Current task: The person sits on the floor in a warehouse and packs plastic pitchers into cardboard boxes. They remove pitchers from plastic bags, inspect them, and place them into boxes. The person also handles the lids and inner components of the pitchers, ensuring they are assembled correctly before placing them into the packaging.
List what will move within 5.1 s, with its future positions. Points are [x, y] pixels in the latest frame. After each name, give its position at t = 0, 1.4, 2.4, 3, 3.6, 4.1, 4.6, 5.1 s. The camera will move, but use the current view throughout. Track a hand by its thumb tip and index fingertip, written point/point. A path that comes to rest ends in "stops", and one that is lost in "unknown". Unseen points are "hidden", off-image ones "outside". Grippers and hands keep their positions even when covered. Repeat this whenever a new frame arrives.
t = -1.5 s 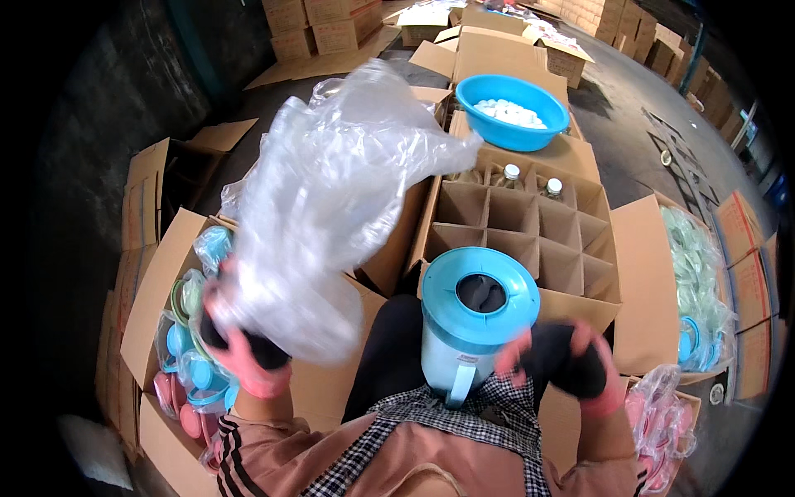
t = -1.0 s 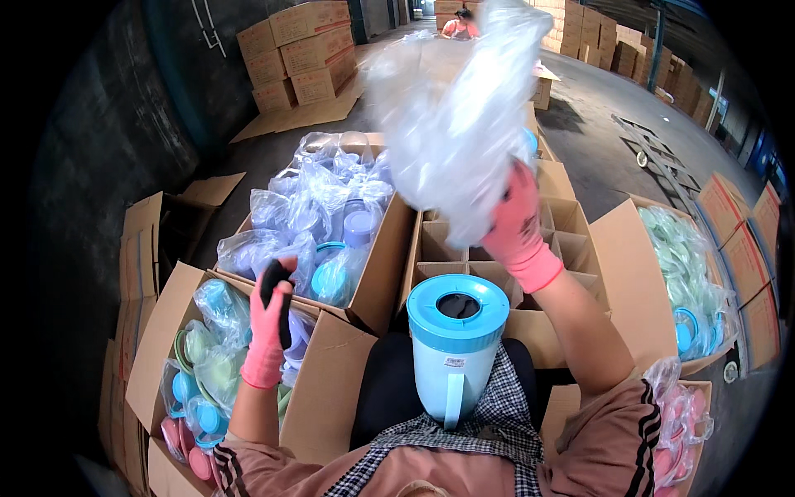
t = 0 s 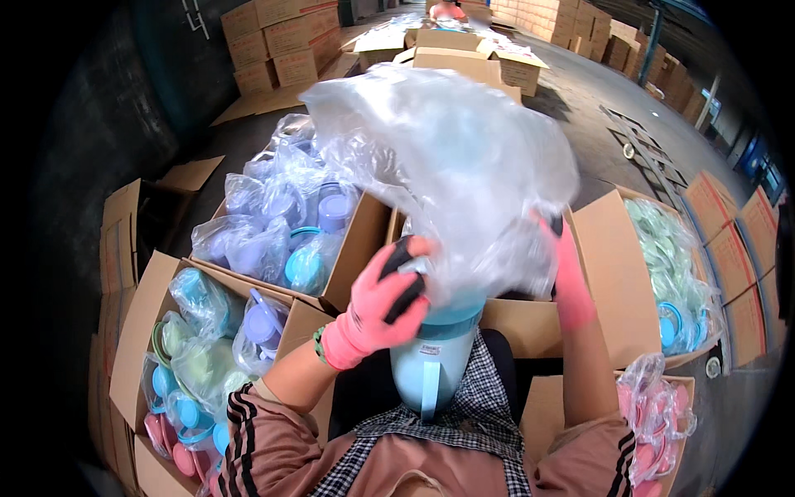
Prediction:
blue thermos pitcher with flower print: [435, 348] [435, 348] [433, 349] [451, 340] [431, 293] [473, 277] [478, 323] [529, 283]
clear plastic bag: [460, 180] [423, 196] [437, 296] [461, 292] [404, 228] [461, 249] [468, 285] [498, 247]
left hand: [421, 292]/[421, 276] [290, 194]/[295, 180] [370, 346]/[372, 324] [392, 370]/[401, 360] [357, 298]/[370, 280] [432, 349]/[414, 297] [436, 356]/[428, 309] [388, 290]/[378, 254]
right hand: [531, 220]/[531, 212] [504, 296]/[498, 281] [478, 403]/[471, 390] [438, 401]/[445, 380] [496, 353]/[501, 324] [495, 350]/[512, 315] [497, 365]/[503, 342] [543, 378]/[536, 353]

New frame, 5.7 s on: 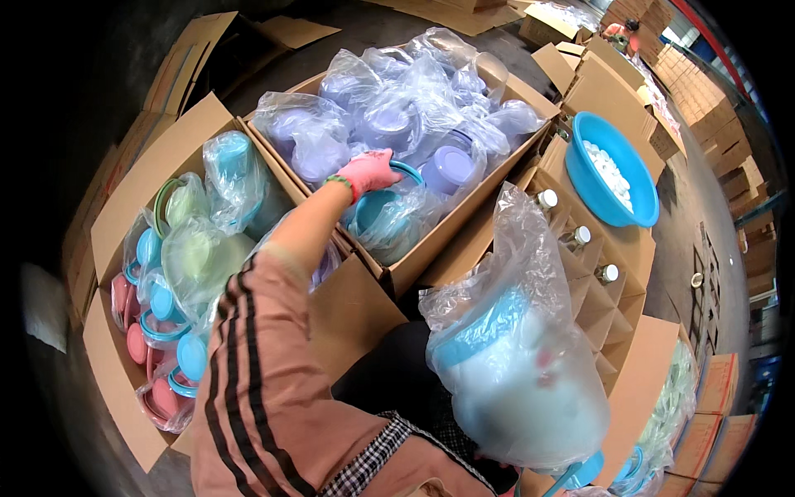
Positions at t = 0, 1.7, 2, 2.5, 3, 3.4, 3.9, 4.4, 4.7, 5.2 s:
blue thermos pitcher with flower print: [524, 388] [559, 356] [603, 190] [363, 148] [383, 125] [334, 160] [525, 147] [570, 153] [502, 107] [445, 167]
clear plastic bag: [522, 354] [548, 330] [589, 173] [327, 154] [351, 151] [339, 191] [508, 130] [562, 140] [496, 100] [427, 157]
purple thermos pitcher body: [324, 159] [251, 128] [233, 237] [215, 255] [223, 253] [209, 192] stops
purple cup lid: hidden [125, 153] [138, 335] [196, 374] [205, 374] [197, 382] [197, 382] hidden hidden hidden
clear plastic bag: [324, 152] [217, 115] [223, 246] [212, 279] [219, 277] [185, 251] stops
left hand: [400, 180]/[386, 164] [111, 166]/[122, 155] [119, 282]/[134, 276] [152, 340]/[161, 335] [157, 341]/[163, 338] [108, 300]/[95, 297] [297, 163]/[292, 148] [361, 185]/[370, 185] [356, 232]/[360, 234] [342, 156]/[344, 151]
right hand: [511, 456]/[507, 437] [529, 454]/[535, 436] [554, 331]/[553, 315] [390, 190]/[392, 182] [434, 152]/[432, 142] [386, 162]/[386, 162] [530, 224]/[529, 203] [583, 248]/[584, 220] [488, 195]/[488, 185] [461, 209]/[459, 204]

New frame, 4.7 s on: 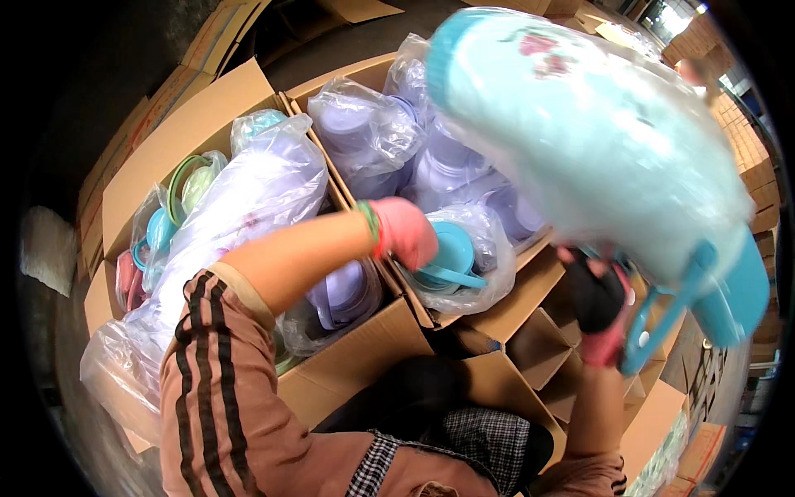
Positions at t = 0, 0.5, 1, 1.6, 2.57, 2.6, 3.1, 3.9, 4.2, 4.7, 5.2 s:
blue thermos pitcher with flower print: [596, 155] [512, 198] [456, 165] [413, 191] [401, 208] stops
clear plastic bag: [590, 143] [494, 181] [433, 161] [401, 213] [392, 244] [392, 244] hidden hidden hidden hidden hidden
purple thermos pitcher body: [242, 217] [242, 217] [242, 217] [242, 217] [210, 317] [209, 313] outside outside outside outside [465, 470]
purple cup lid: hidden hidden hidden hidden [196, 354] [196, 352] [198, 493] hidden outside [589, 477] [590, 417]
clear plastic bag: [193, 267] [193, 267] [193, 267] [193, 267] [208, 308] [207, 306] outside hidden outside outside [438, 487]
left hand: [406, 261]/[408, 262] [397, 157]/[400, 151] [395, 152]/[396, 138] [380, 163]/[381, 158] [166, 400]/[137, 357] [167, 396]/[141, 359] unknown
right hand: [571, 268]/[573, 256] [530, 266]/[528, 257] [495, 219]/[488, 212] [474, 252]/[484, 230] [443, 457]/[453, 440] [441, 457]/[451, 441] [442, 475]/[496, 453] outside outside/[580, 486] outside/[585, 484] outside/[588, 496]

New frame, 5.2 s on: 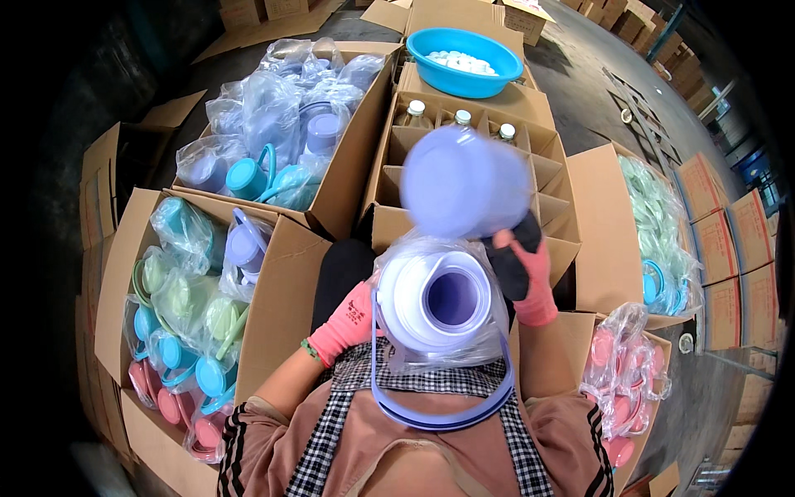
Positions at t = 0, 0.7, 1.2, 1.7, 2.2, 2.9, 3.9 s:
purple thermos pitcher body: [437, 308] [441, 292] [428, 309] [427, 294] [449, 283] [452, 270] [432, 257]
purple cup lid: [465, 183] [553, 269] [465, 278] [426, 219] [474, 226] [511, 190] [583, 216]
clear plastic bag: [441, 345] [433, 338] [400, 319] [398, 303] [413, 285] [427, 261] [417, 237]
left hand: [391, 327]/[394, 280] [384, 282]/[391, 256] [436, 230]/[449, 241] [379, 336]/[385, 324] [450, 356]/[467, 322] [451, 325]/[469, 293] [422, 302]/[402, 255]
right hand: [501, 238]/[502, 209] [561, 266]/[540, 236] [513, 238]/[517, 230] [413, 236]/[425, 166] [479, 242]/[499, 182] [535, 194]/[531, 160] [510, 244]/[502, 199]

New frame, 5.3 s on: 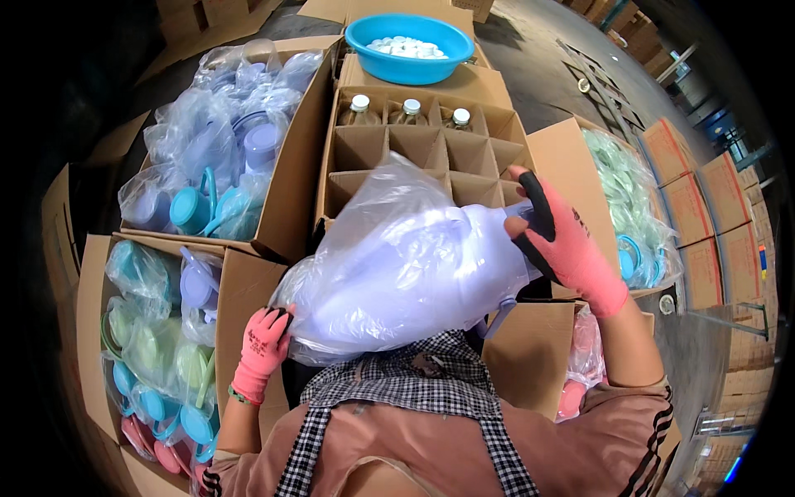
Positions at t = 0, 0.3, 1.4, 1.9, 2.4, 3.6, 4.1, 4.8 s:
purple thermos pitcher body: [404, 286] [388, 293] [388, 271] [417, 265] [420, 262] [389, 281] [377, 294] [377, 294]
purple cup lid: [528, 239] [545, 247] hidden hidden hidden hidden hidden hidden
clear plastic bag: [379, 267] [362, 291] [324, 288] [334, 304] [343, 312] [339, 320] stops
round purple base with black center: [304, 311] [300, 305] [392, 212] [431, 191] [418, 191] [380, 208] [361, 172] [382, 117]
left hand: [289, 335]/[291, 313] [289, 349]/[286, 331] [335, 310]/[318, 284] [372, 341]/[352, 330] [375, 345]/[357, 327] [355, 239]/[340, 199] [340, 220]/[333, 196] [362, 157]/[345, 138]
right hand: [490, 249]/[504, 194] [418, 278]/[409, 251] [383, 350]/[384, 343] [413, 330]/[417, 334] [412, 341]/[418, 333] [443, 189]/[419, 177] [358, 228]/[375, 155] [411, 107]/[392, 118]

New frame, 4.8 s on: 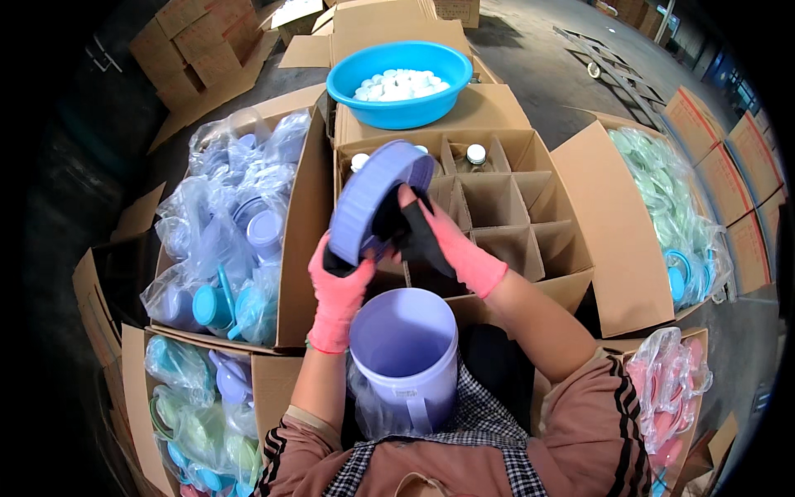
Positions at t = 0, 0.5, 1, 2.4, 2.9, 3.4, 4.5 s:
purple thermos pitcher body: [406, 360] [406, 360] [406, 360] [406, 360] [406, 360] [410, 356] [411, 382]
round purple base with black center: [380, 203] [359, 213] [354, 217] [253, 308] [287, 330] [281, 360] [388, 324]
silver glass thermos liner: [475, 162] [488, 166] [497, 170] [330, 182] [408, 254] [396, 310] hidden
left hand: [369, 253]/[346, 231] [357, 241]/[349, 235] [347, 244]/[344, 235] [271, 258]/[265, 251] [295, 303]/[332, 294] [297, 354]/[328, 335] [374, 380]/[340, 314]
right hand: [408, 193]/[393, 200] [416, 131]/[405, 99] [472, 160]/[486, 145] [462, 266]/[459, 228] [438, 269]/[444, 221] [420, 333]/[421, 300] [434, 292]/[418, 277]

